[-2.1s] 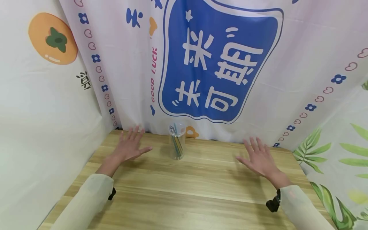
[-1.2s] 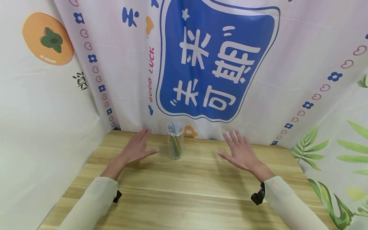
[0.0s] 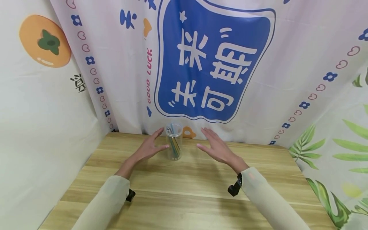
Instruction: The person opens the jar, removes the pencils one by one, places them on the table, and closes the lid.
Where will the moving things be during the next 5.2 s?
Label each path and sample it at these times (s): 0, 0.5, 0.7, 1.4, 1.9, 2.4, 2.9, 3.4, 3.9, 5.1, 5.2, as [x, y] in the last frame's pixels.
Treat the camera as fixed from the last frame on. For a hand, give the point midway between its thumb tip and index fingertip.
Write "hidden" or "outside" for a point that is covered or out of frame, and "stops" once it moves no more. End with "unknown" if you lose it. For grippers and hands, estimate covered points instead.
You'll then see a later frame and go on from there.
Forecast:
right hand: [194, 136] [185, 133] [181, 132] [172, 130] stops

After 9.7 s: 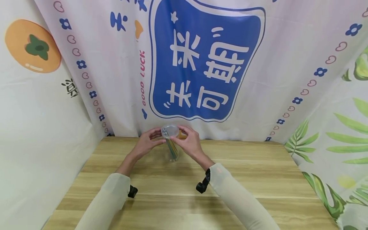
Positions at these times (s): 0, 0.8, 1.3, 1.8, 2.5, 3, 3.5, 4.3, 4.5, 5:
clear round plastic lid: [170, 131] [170, 131] [171, 131] [173, 130] [179, 133] [185, 144] [184, 157] [179, 168] [179, 169] [178, 171]
right hand: [168, 132] [166, 130] [167, 129] [170, 128] [176, 132] [182, 144] [179, 156] [175, 166] [174, 168] [174, 171]

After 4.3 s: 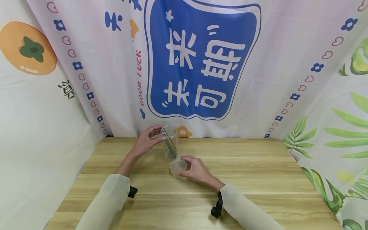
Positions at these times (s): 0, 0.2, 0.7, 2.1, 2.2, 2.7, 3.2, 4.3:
right hand: [174, 166] [173, 167] [173, 170] [174, 143] [174, 141] [171, 134] [169, 130] [162, 131]

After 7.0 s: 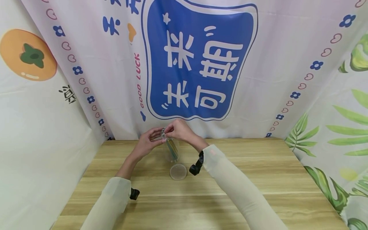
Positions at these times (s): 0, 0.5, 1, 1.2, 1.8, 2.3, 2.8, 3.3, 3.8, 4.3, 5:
yellow pencil: [172, 146] [172, 146] [172, 145] [172, 145] [172, 143] [174, 140] [174, 136] [175, 130] [178, 123] [187, 117] [199, 134]
right hand: [160, 135] [160, 135] [161, 133] [161, 132] [164, 130] [165, 127] [168, 124] [173, 115] [181, 107] [194, 101] [200, 112]

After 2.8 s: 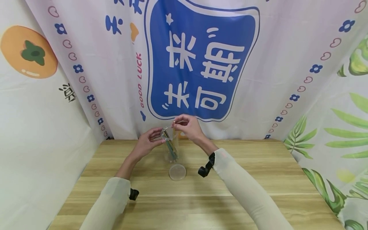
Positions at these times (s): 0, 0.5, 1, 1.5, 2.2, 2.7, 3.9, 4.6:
yellow pencil: [175, 136] [175, 130] [179, 123] [188, 117] [200, 134] [202, 145] [199, 165] [198, 168]
right hand: [168, 124] [174, 115] [182, 107] [195, 101] [201, 113] [200, 124] [195, 144] [193, 149]

